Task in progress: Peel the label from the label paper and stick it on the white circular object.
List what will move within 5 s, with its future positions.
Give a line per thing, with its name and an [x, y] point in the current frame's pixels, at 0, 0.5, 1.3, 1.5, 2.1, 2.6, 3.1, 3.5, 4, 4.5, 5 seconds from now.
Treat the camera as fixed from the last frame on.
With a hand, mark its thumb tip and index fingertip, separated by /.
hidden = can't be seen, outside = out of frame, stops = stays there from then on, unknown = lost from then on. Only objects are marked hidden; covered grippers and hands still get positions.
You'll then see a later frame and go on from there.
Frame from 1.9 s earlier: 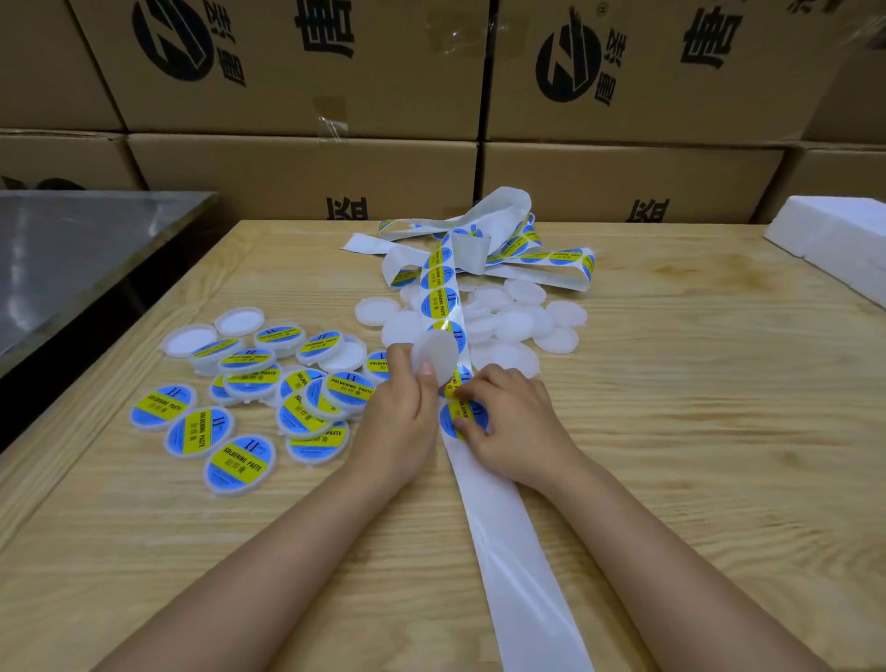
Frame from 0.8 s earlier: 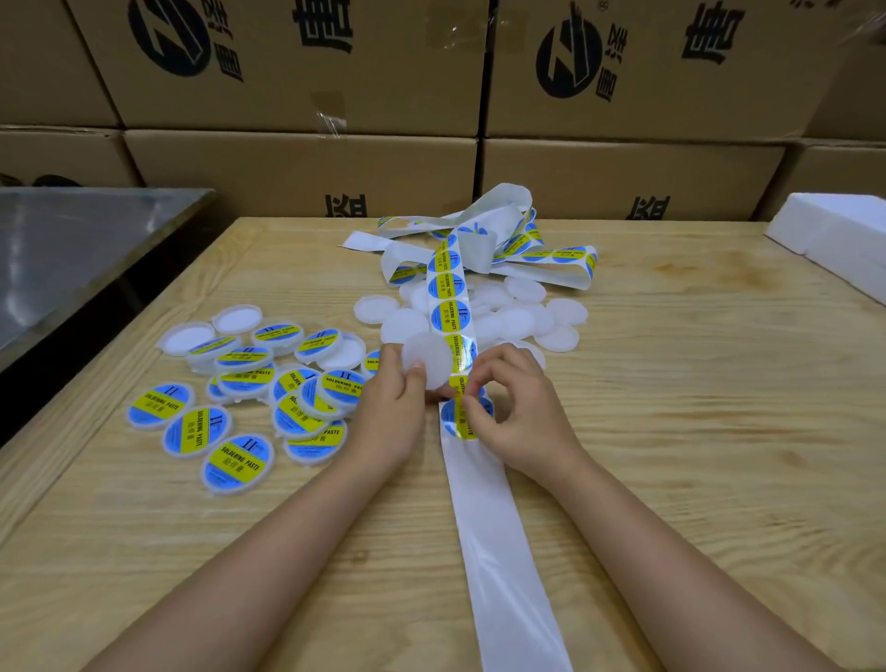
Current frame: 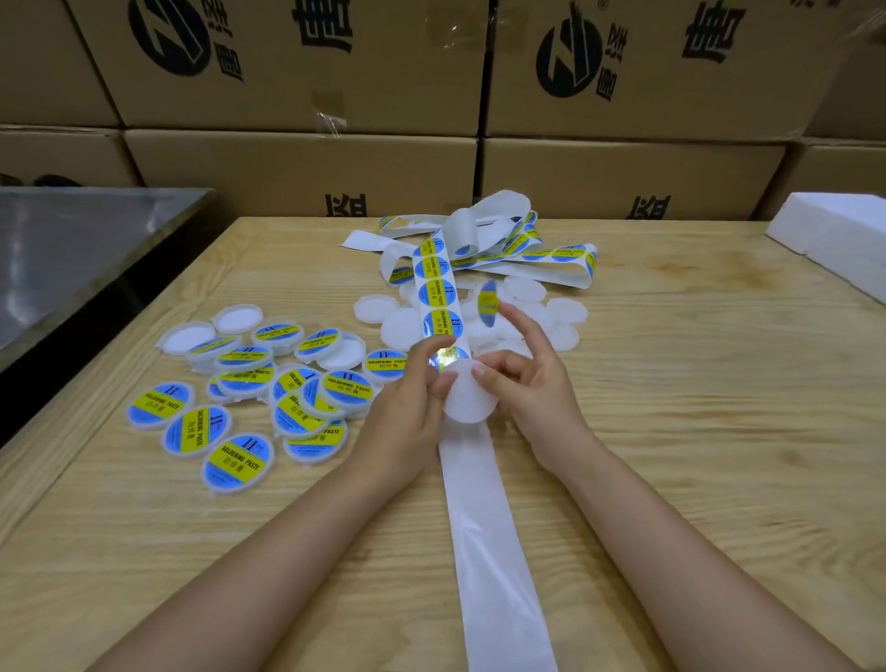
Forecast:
white round plastic lid: [468, 394] [462, 360] [475, 376] [474, 376] [469, 378] [472, 377] [481, 374] [466, 368] [467, 379] [472, 379] [374, 324]
round blue and yellow label: [487, 303] [512, 289] [476, 373] [476, 373] [469, 377] [472, 376] [481, 373] [466, 368] [467, 379] [472, 379] [374, 326]
left hand: [448, 370]/[456, 336] [446, 375]/[455, 361] [451, 379]/[462, 380] [452, 379]/[461, 382] [450, 377]/[461, 384] [457, 381]/[469, 386] [457, 380]/[465, 385] [444, 370]/[460, 374] [464, 394]/[463, 372] [450, 358]/[479, 370] [345, 314]/[352, 298]
right hand: [473, 368]/[495, 300] [481, 349]/[516, 293] [492, 344]/[487, 360] [489, 345]/[484, 361] [480, 356]/[488, 361] [482, 351]/[509, 307] [454, 362]/[476, 349] [483, 347]/[466, 334] [455, 370]/[452, 344] [483, 352]/[466, 343] [495, 380]/[514, 354]

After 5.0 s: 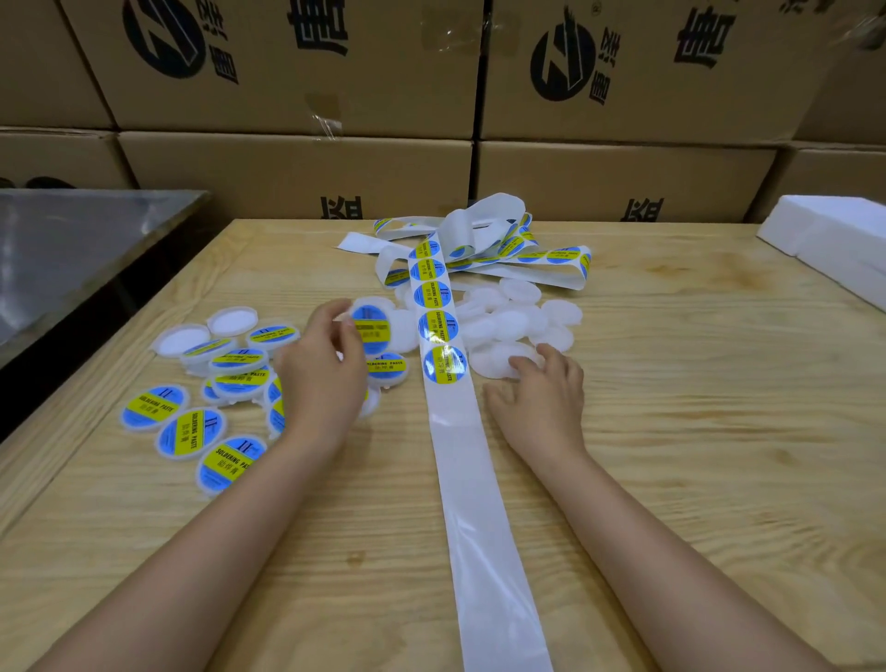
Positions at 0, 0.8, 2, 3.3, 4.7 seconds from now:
long label backing strip: [461, 446] [461, 446] [468, 463] [478, 467] [466, 451]
white round plastic lid: [370, 326] [380, 365] stops
round blue and yellow label: [370, 327] [380, 365] stops
white round plastic lid: [515, 360] [477, 345] [437, 361] hidden [412, 380]
round blue and yellow label: [444, 364] [444, 364] [461, 397] [467, 402] [455, 344]
left hand: [341, 316]/[347, 299] [431, 348]/[431, 313] [424, 354]/[417, 362] [430, 386]/[444, 366] [411, 350]/[401, 319]
right hand: [491, 381]/[510, 355] [477, 347]/[478, 354] [448, 402]/[460, 377] [467, 397]/[466, 377] [479, 350]/[479, 362]

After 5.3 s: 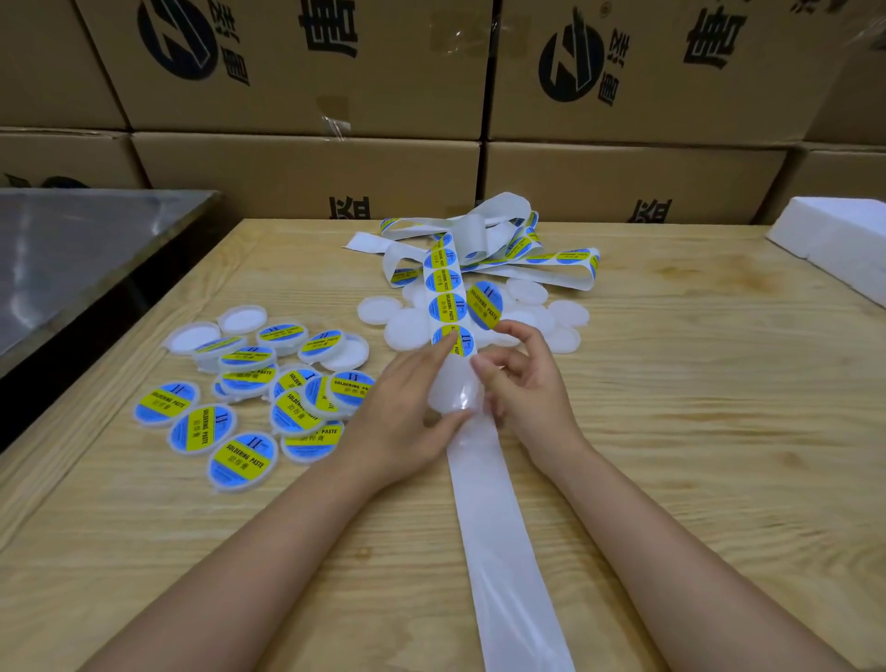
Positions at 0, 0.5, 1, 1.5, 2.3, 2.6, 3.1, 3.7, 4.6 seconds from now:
white round plastic lid: [455, 388] [462, 376] [459, 378] [459, 379] [457, 378] [458, 377] [486, 385] [451, 391] [448, 391]
round blue and yellow label: [485, 305] [493, 301] [459, 373] [459, 376] [457, 376] [458, 376] [486, 385] [451, 391] [448, 391]
left hand: [467, 407]/[451, 329] [436, 368]/[453, 359] [436, 362]/[451, 353] [438, 364]/[451, 357] [437, 368]/[441, 360] [437, 368]/[443, 361] [458, 392]/[471, 367] [434, 371]/[452, 359] [425, 359]/[445, 353]
right hand: [471, 358]/[493, 330] [475, 355]/[498, 326] [474, 358]/[476, 376] [472, 362]/[478, 379] [467, 369]/[483, 381] [463, 372]/[496, 324] [467, 361]/[501, 373] [454, 379]/[455, 364] [464, 382]/[458, 370]

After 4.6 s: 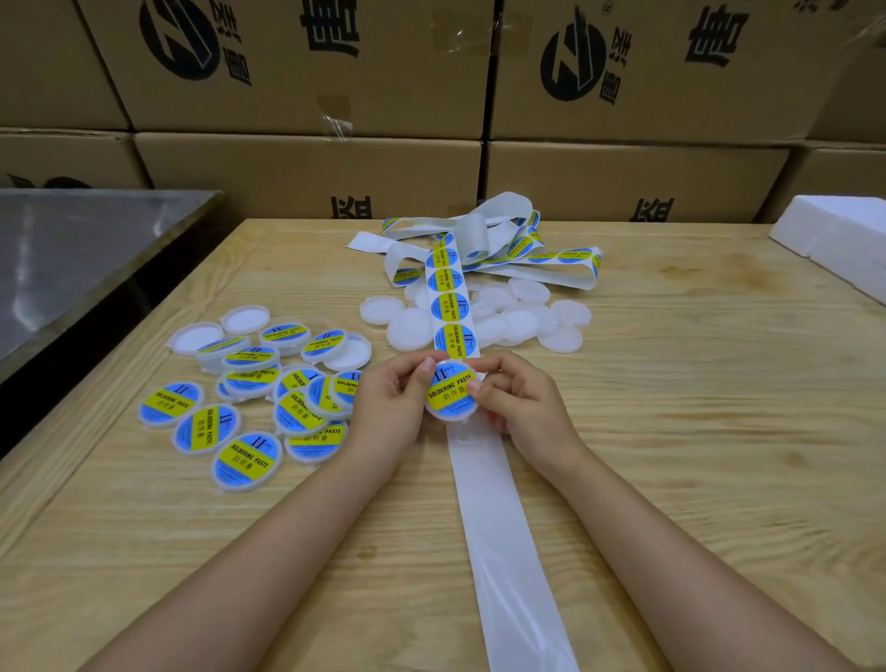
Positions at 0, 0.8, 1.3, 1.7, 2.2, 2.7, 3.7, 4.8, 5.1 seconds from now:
long label backing strip: [478, 449] [478, 449] [478, 449] [498, 471] [496, 473] [487, 475] [496, 482] [490, 452] [490, 452]
white round plastic lid: [451, 391] [352, 361] stops
round blue and yellow label: [451, 391] [353, 361] stops
white round plastic lid: hidden [518, 364] [456, 385] [468, 398] [442, 368] [440, 393] hidden [415, 432] [415, 432]
round blue and yellow label: [455, 341] [455, 341] [455, 341] [468, 372] [481, 405] [476, 407] [481, 418] [463, 360] [471, 349]
left hand: [428, 359]/[448, 353] [317, 332]/[322, 308] [452, 374]/[451, 372] [457, 387]/[445, 399] [434, 361]/[429, 373] [413, 390]/[429, 362] [475, 412]/[469, 396] [445, 368]/[442, 356] [407, 370]/[413, 343]
right hand: [466, 382]/[461, 370] [503, 367]/[520, 348] [482, 357]/[472, 390] [490, 375]/[487, 374] [483, 392]/[478, 365] [470, 395]/[475, 375] [497, 393]/[467, 379] [479, 368]/[479, 367] [490, 360]/[489, 367]

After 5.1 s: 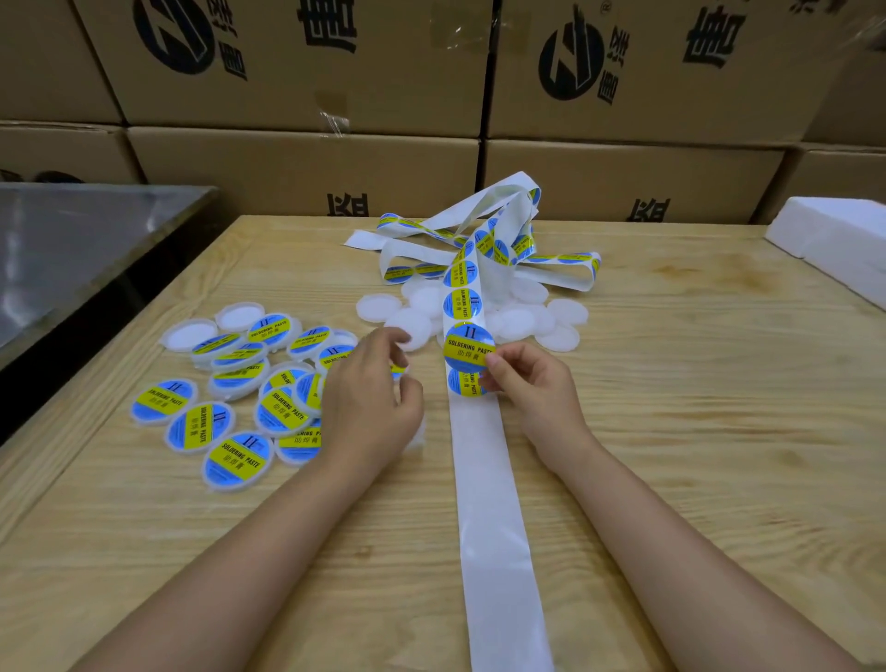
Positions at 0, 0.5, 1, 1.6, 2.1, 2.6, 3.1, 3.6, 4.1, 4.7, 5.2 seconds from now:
white round plastic lid: [414, 431] [429, 399] [427, 400] [455, 374] [450, 363] [456, 368] [455, 370] [458, 367] [480, 374] [459, 360] [463, 367]
round blue and yellow label: [469, 348] [469, 348] [469, 346] [479, 313] [474, 346] [457, 365] [455, 370] [458, 365] [480, 374] [459, 360] [463, 367]
left hand: [404, 368]/[410, 342] [437, 425]/[414, 414] [442, 411]/[426, 373] [451, 392]/[435, 322] [431, 366]/[448, 362] [436, 369]/[452, 368] [440, 372]/[450, 374] [446, 368]/[458, 372] [464, 379]/[476, 378] [439, 360]/[457, 355] [442, 366]/[460, 363]
right hand: [487, 359]/[487, 366] [489, 361]/[489, 369] [490, 365]/[489, 363] [473, 376]/[489, 336] [494, 347]/[487, 355] [476, 356]/[478, 379] [471, 366]/[476, 381] [474, 361]/[486, 360] [496, 349]/[501, 369] [465, 362]/[477, 354] [484, 354]/[485, 361]

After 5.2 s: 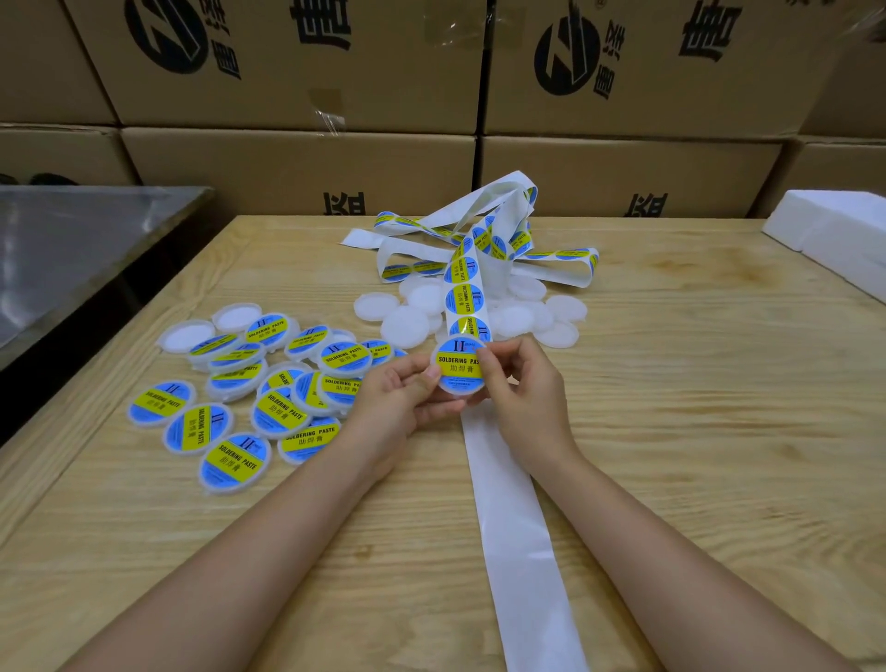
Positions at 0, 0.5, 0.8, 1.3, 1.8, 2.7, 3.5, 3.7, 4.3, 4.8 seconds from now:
long label backing strip: [490, 449] [490, 449] [490, 449] [490, 449] [488, 447] [493, 444] [493, 443] [511, 445] [507, 446] [508, 461]
white round plastic lid: [461, 364] [459, 370] [465, 374] [334, 307] [316, 326] [283, 362] stops
round blue and yellow label: [461, 364] [459, 370] [465, 374] [335, 307] [317, 326] [283, 361] stops
white round plastic lid: hidden hidden hidden [536, 316] [536, 316] [536, 317] [538, 318] [516, 336] [446, 380] [446, 396]
left hand: [440, 364]/[458, 360] [460, 382]/[457, 366] [461, 375]/[464, 361] [321, 292]/[330, 285] [287, 349]/[284, 311] [466, 415]/[484, 397] [476, 424]/[480, 401] [492, 435]/[496, 410] [480, 410]/[445, 328] [457, 403]/[446, 347]
right hand: [482, 351]/[483, 358] [476, 356]/[482, 366] [484, 347]/[492, 372] [495, 349]/[487, 338] [474, 368]/[469, 357] [543, 351]/[525, 301] [557, 321]/[554, 316] [543, 336]/[537, 331] [472, 369]/[456, 355] [459, 386]/[453, 355]

